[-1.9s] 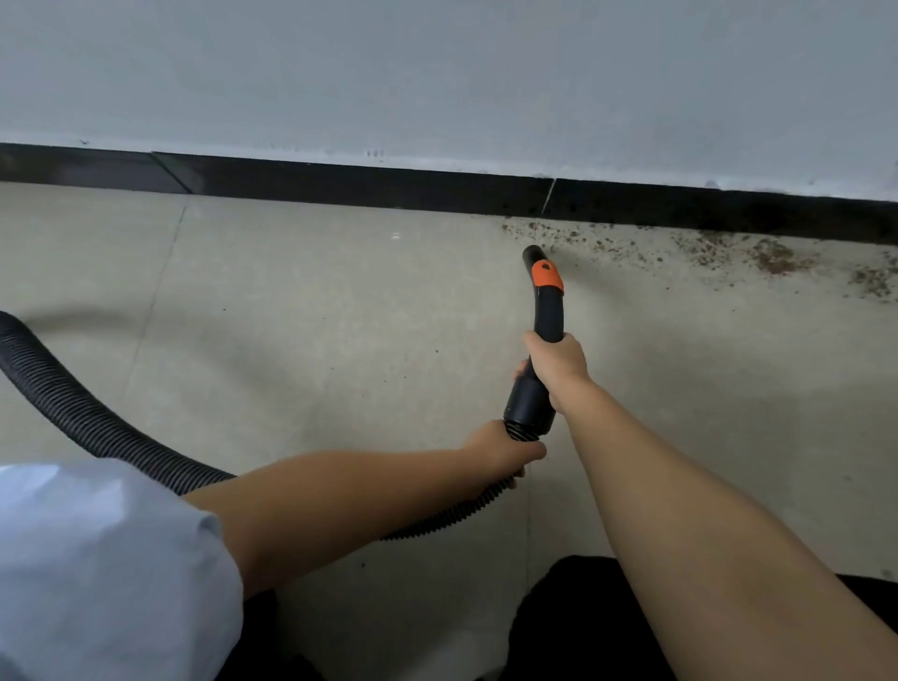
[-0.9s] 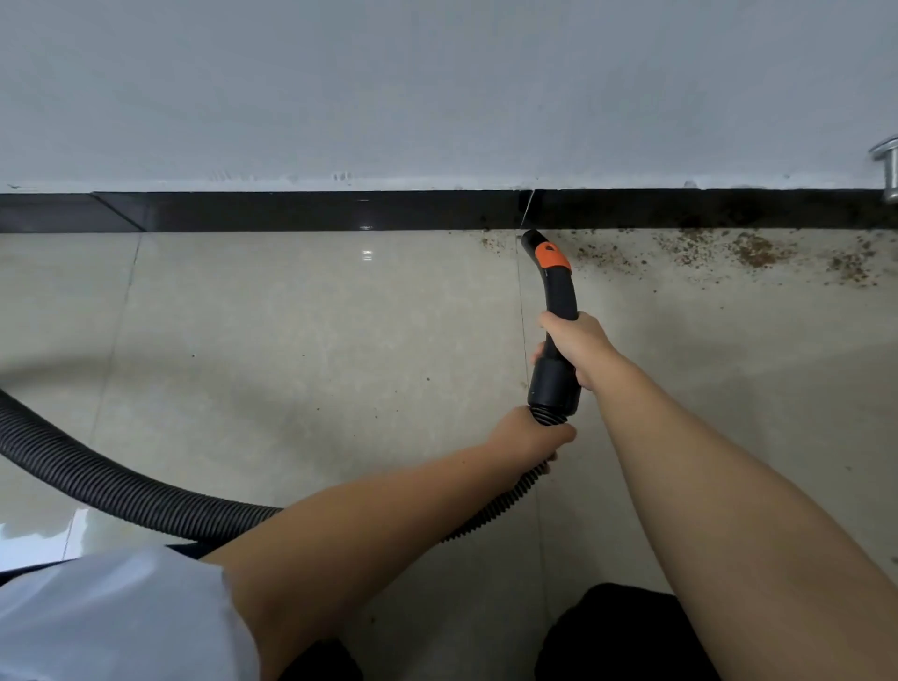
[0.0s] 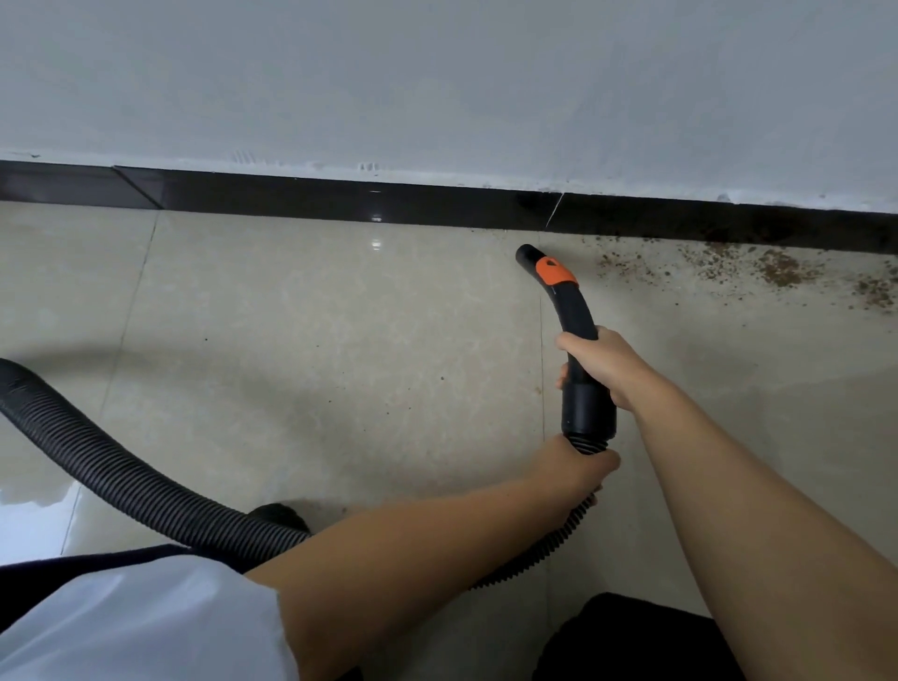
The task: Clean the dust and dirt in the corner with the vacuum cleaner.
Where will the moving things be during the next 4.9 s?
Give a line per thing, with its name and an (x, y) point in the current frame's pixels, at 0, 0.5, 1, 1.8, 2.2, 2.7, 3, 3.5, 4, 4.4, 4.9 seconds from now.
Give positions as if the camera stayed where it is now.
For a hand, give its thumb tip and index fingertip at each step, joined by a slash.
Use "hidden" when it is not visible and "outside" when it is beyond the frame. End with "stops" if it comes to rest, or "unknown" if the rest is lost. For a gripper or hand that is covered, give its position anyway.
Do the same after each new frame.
black vacuum hose with orange-trimmed nozzle: (588, 407) (551, 375) (553, 397) (605, 446) (649, 472) (680, 443) (710, 433) (664, 417) (701, 397) (696, 384) (687, 384)
left hand: (615, 461)/(606, 456) (576, 422)/(568, 421) (577, 446)/(567, 444) (617, 500)/(609, 497) (651, 528)/(638, 515) (690, 500)/(675, 490) (734, 492)/(721, 485) (688, 467)/(683, 465) (718, 453)/(703, 449) (716, 437)/(704, 435) (716, 438)/(709, 438)
right hand: (557, 346)/(562, 344) (521, 317)/(528, 316) (527, 336)/(534, 334) (600, 381)/(609, 383) (657, 409)/(665, 412) (674, 379)/(684, 385) (684, 368)/(689, 369) (634, 352)/(639, 351) (689, 337)/(696, 342) (680, 325)/(686, 329) (654, 324)/(657, 321)

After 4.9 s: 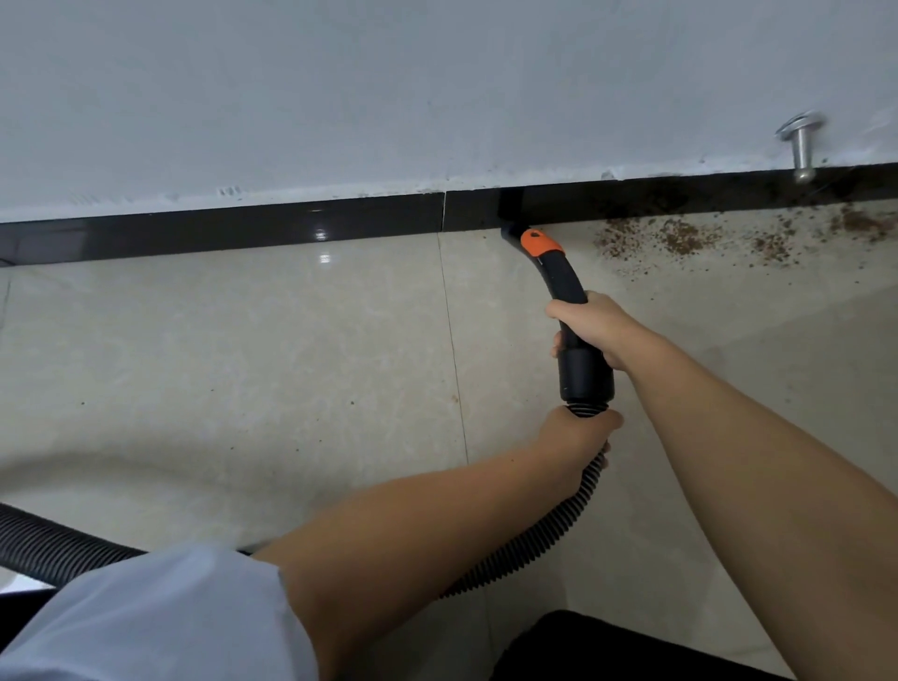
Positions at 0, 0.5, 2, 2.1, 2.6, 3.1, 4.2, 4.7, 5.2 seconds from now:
black vacuum hose with orange-trimmed nozzle: (585, 374) (562, 386) (596, 429) (614, 430) (681, 428) (725, 438) (720, 385) (715, 387) (722, 360)
left hand: (618, 425)/(609, 427) (595, 437)/(587, 436) (600, 489)/(592, 479) (623, 492)/(610, 481) (715, 494)/(695, 482) (770, 502)/(760, 502) (758, 440)/(734, 434) (746, 438)/(726, 435) (751, 410)/(742, 407)
right hand: (548, 316)/(553, 311) (522, 327)/(528, 322) (594, 359)/(606, 364) (604, 363)/(615, 366) (645, 362)/(654, 365) (683, 375)/(685, 374) (689, 326)/(693, 328) (689, 327)/(693, 330) (694, 304)/(697, 308)

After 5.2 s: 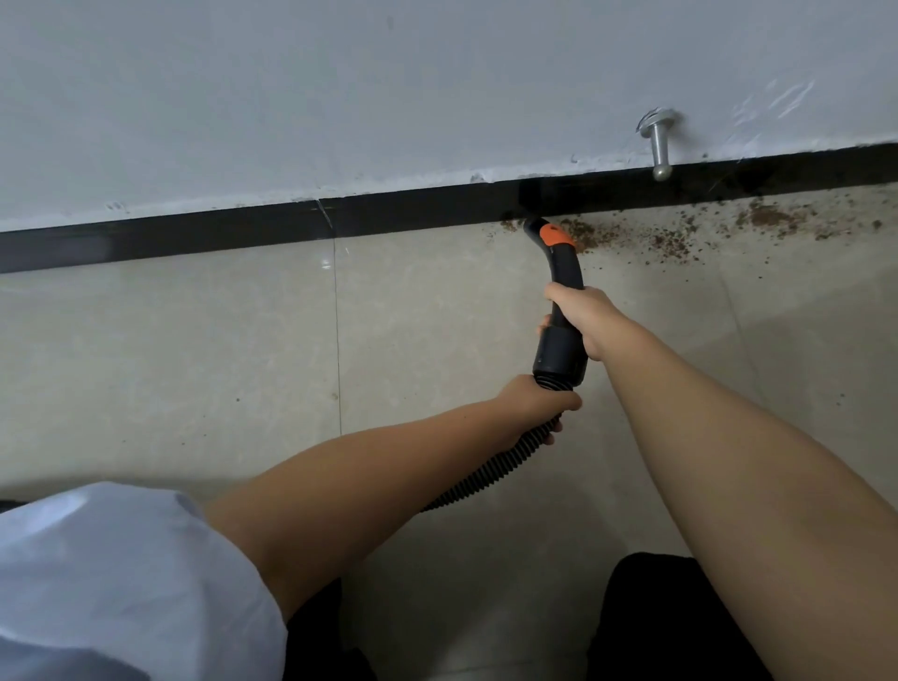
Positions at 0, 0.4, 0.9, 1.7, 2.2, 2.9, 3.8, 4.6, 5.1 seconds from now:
black vacuum hose with orange-trimmed nozzle: (560, 355) (546, 354) (529, 363) (598, 425) (602, 404) (648, 384) (659, 374) (661, 353) (623, 347)
left hand: (577, 404)/(566, 401) (565, 403)/(554, 399) (553, 411)/(542, 410) (605, 479)/(595, 466) (615, 456)/(604, 449) (666, 436)/(656, 431) (677, 423)/(669, 418) (686, 402)/(675, 399) (652, 396)/(641, 396)
right hand: (541, 300)/(549, 304) (522, 301)/(530, 303) (501, 310)/(507, 310) (597, 362)/(604, 367) (589, 342)/(596, 343) (633, 326)/(640, 327) (644, 315)/(651, 316) (632, 298)/(638, 300) (593, 295)/(596, 296)

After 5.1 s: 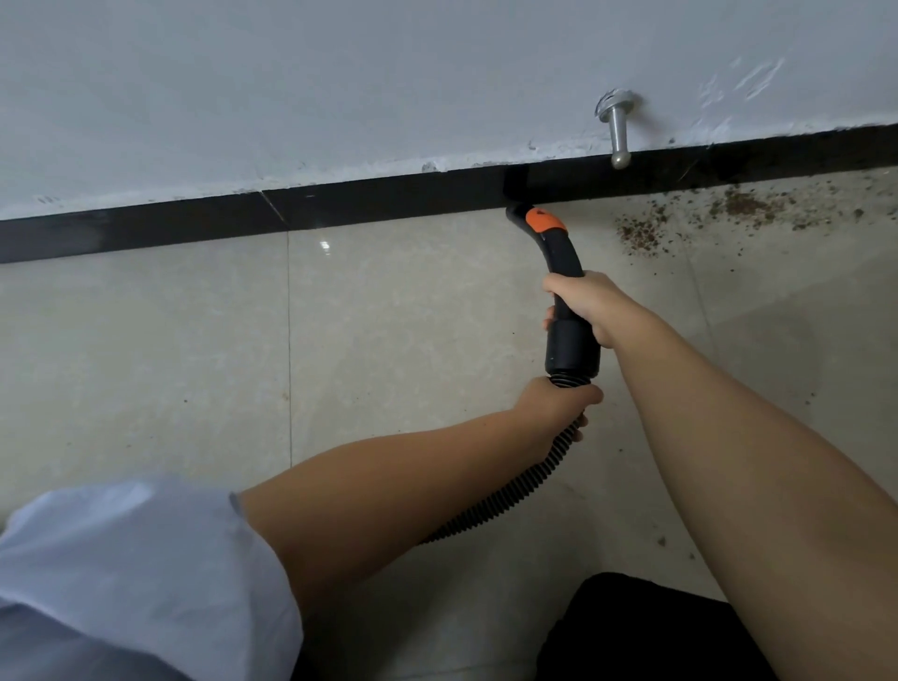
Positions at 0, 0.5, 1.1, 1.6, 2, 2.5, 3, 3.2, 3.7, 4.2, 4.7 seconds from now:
black vacuum hose with orange-trimmed nozzle: (572, 348) (593, 384) (605, 410) (679, 434) (675, 420) (720, 423) (704, 420) (701, 415) (779, 444) (769, 405) (778, 384)
left hand: (600, 400)/(588, 400) (609, 442)/(596, 435) (605, 466)/(597, 452) (689, 491)/(672, 470) (701, 469)/(679, 460) (744, 472)/(723, 463) (732, 469)/(709, 458) (726, 467)/(703, 456) (797, 499)/(778, 487) (792, 457)/(768, 446) (798, 435)/(778, 424)
right hand: (544, 293)/(549, 293) (576, 319)/(588, 321) (604, 344)/(614, 352) (682, 369)/(684, 374) (678, 351)/(681, 352) (713, 354)/(714, 353) (684, 356)/(689, 352) (685, 351)/(689, 349) (778, 378)/(780, 378) (755, 343)/(761, 345) (766, 322)/(768, 324)

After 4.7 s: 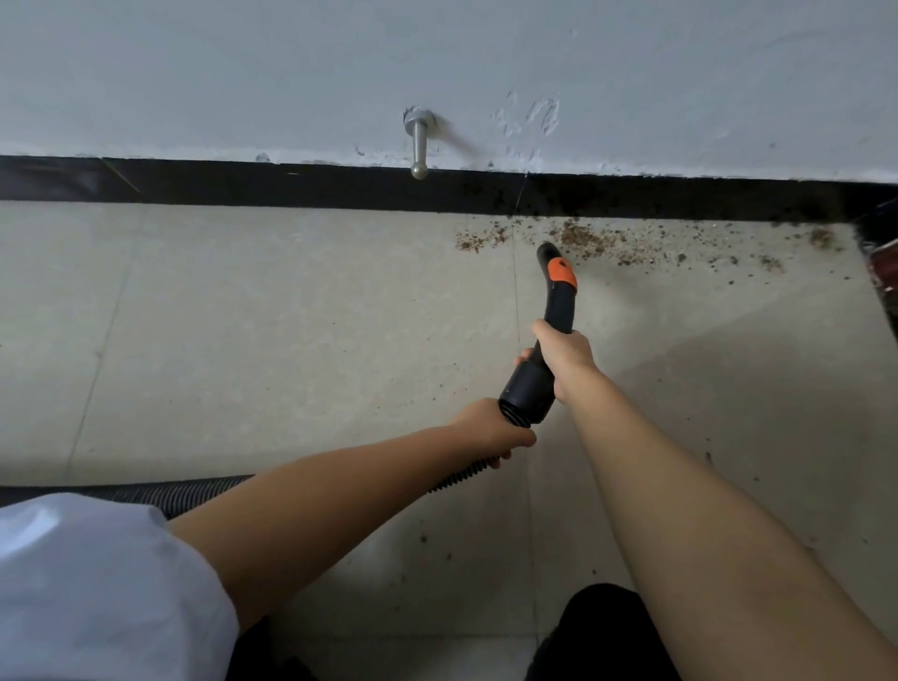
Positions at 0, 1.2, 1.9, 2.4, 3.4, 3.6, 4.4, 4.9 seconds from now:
black vacuum hose with orange-trimmed nozzle: (529, 392) (463, 388) (525, 349) (504, 347) (520, 399) (549, 411) (548, 371) (539, 375)
left hand: (530, 440)/(520, 430) (474, 431)/(463, 422) (527, 394)/(517, 387) (518, 391)/(507, 388) (524, 449)/(510, 441) (553, 463)/(535, 451) (543, 425)/(527, 415) (529, 423)/(522, 413)
right hand: (530, 334)/(537, 337) (456, 327)/(464, 326) (527, 296)/(534, 299) (490, 290)/(498, 291) (532, 338)/(536, 345) (564, 352)/(567, 358) (559, 313)/(562, 326) (558, 319)/(564, 329)

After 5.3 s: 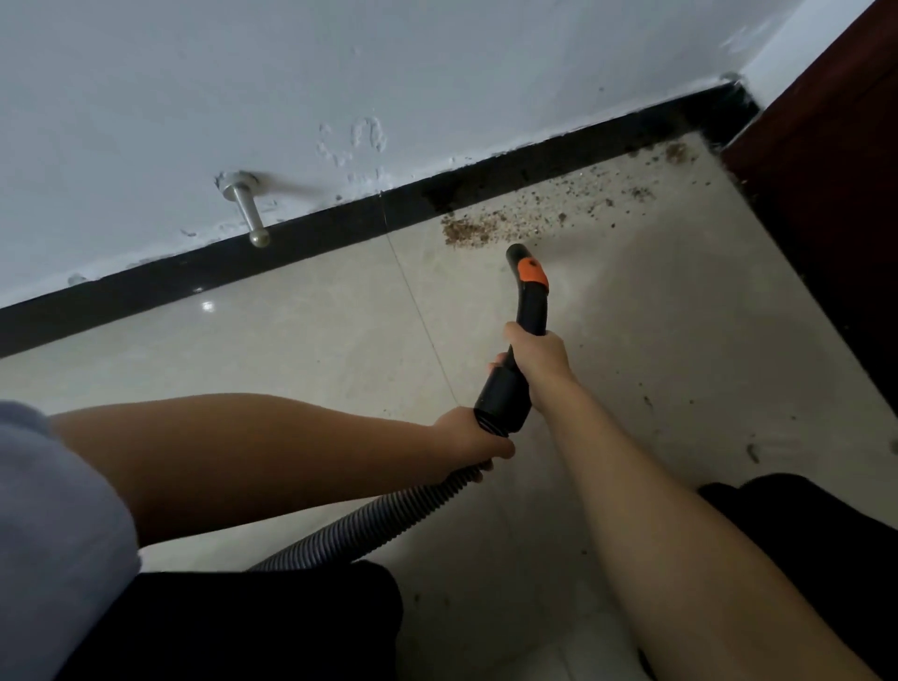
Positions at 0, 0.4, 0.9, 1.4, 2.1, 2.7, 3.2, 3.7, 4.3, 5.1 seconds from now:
black vacuum hose with orange-trimmed nozzle: (504, 399) (538, 401) (535, 385) (542, 375) (534, 368) (536, 341) (530, 349) (552, 379) (584, 371) (632, 355)
left hand: (509, 451)/(497, 439) (552, 451)/(537, 441) (562, 430)/(544, 425) (566, 418)/(549, 414) (561, 408)/(542, 404) (554, 382)/(541, 378) (558, 389)/(545, 385) (571, 421)/(556, 415) (606, 416)/(582, 408) (654, 398)/(624, 389)
right hand: (502, 337)/(510, 340) (528, 341)/(534, 341) (510, 328)/(516, 329) (522, 318)/(526, 320) (503, 314)/(514, 312) (516, 287)/(522, 288) (495, 298)/(501, 296) (540, 318)/(545, 320) (569, 315)/(573, 316) (620, 300)/(621, 302)

